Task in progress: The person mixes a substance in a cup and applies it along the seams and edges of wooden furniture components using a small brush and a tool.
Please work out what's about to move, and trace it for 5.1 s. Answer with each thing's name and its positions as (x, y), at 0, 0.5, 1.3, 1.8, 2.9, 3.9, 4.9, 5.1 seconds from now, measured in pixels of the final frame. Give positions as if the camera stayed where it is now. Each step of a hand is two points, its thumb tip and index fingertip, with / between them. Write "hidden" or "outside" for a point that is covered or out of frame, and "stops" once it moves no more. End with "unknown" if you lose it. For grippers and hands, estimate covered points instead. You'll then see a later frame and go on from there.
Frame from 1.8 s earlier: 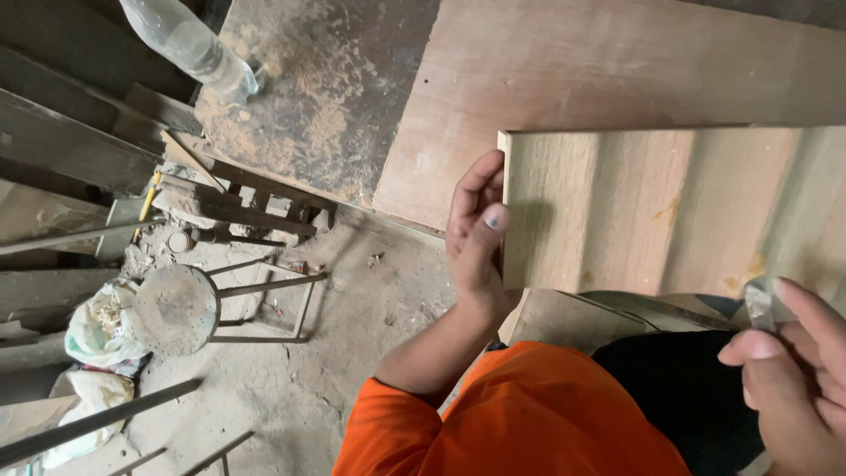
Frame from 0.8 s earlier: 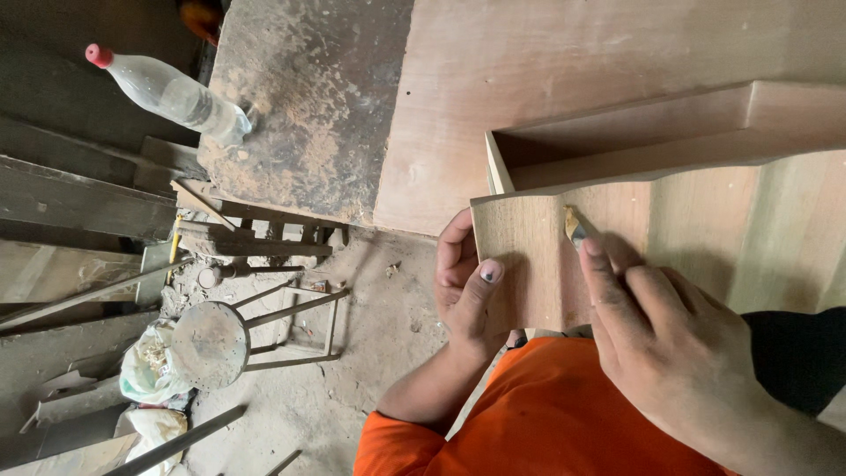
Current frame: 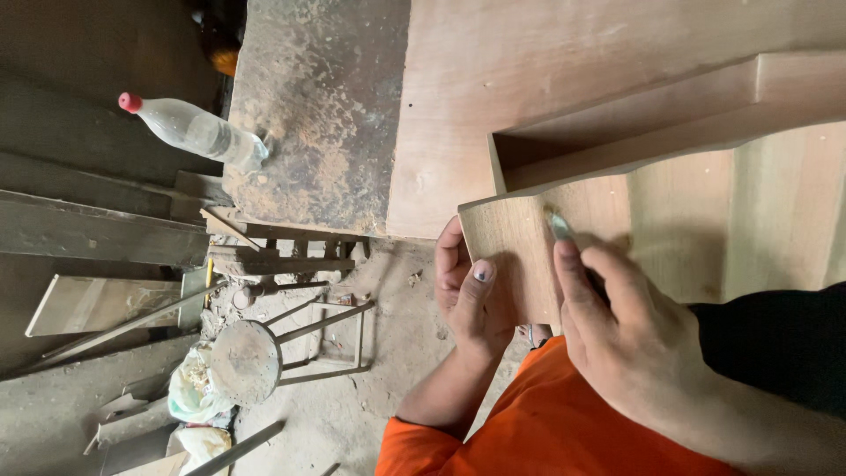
wooden drawer with fluted front: (694, 214) (699, 218) (703, 220) (705, 223) (720, 194) (727, 174) (735, 173) (696, 179)
thin metal putty blade: (563, 231) (564, 242) (557, 237) (561, 249) (718, 271) (653, 274) (667, 320) (698, 294)
left hand: (481, 269)/(465, 219) (482, 271)/(465, 221) (484, 273)/(468, 223) (481, 275)/(469, 226) (469, 244)/(455, 202) (470, 229)/(459, 184) (464, 231)/(462, 192) (434, 225)/(453, 185)
right hand: (582, 280)/(563, 243) (598, 292)/(573, 255) (579, 295)/(563, 255) (589, 298)/(568, 262) (737, 304)/(727, 265) (675, 328)/(664, 283) (693, 349)/(673, 318) (723, 324)/(704, 287)

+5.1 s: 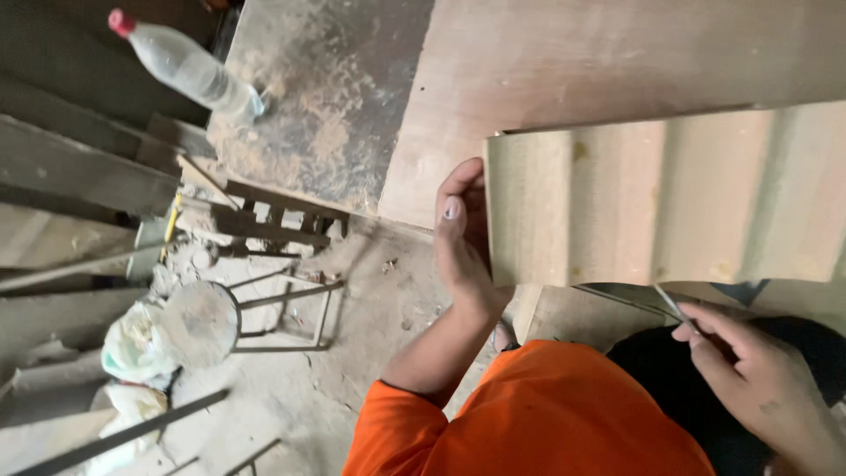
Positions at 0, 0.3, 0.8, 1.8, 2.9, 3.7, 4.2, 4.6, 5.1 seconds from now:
wooden drawer with fluted front: (727, 196) (695, 194) (702, 154) outside outside outside outside outside (816, 250)
thin metal putty blade: (678, 312) (699, 292) (715, 319) (753, 380) outside outside outside (844, 139) outside
left hand: (454, 205)/(477, 169) (451, 204)/(471, 163) (508, 134)/(498, 86) (682, 56)/outside (724, 137)/(797, 19) (718, 145)/(791, 31) (696, 145)/(767, 33) (662, 124)/(714, 14) (655, 169)/(709, 68)
right hand: (698, 343)/(684, 306) (701, 298)/(699, 287) (729, 221)/(752, 246) (819, 387)/(788, 371) outside outside outside outside outside/(820, 69)

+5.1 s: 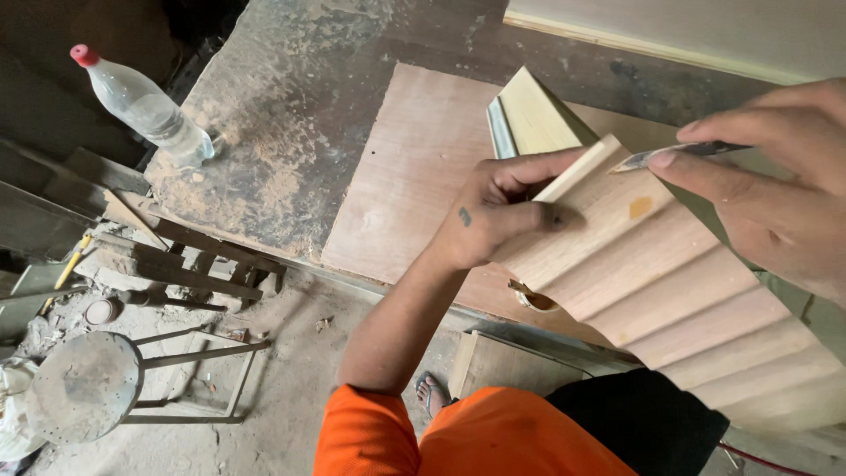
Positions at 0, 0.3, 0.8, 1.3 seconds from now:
wooden drawer with fluted front: (668, 284) (672, 284) (666, 278) (654, 267)
thin metal putty blade: (671, 153) (672, 166) (663, 148) (642, 146)
left hand: (562, 222)/(592, 154) (564, 225)/(598, 155) (556, 218)/(587, 151) (543, 208)/(568, 142)
right hand: (725, 144)/(655, 161) (727, 165)/(659, 172) (687, 137)/(643, 152) (674, 135)/(621, 153)

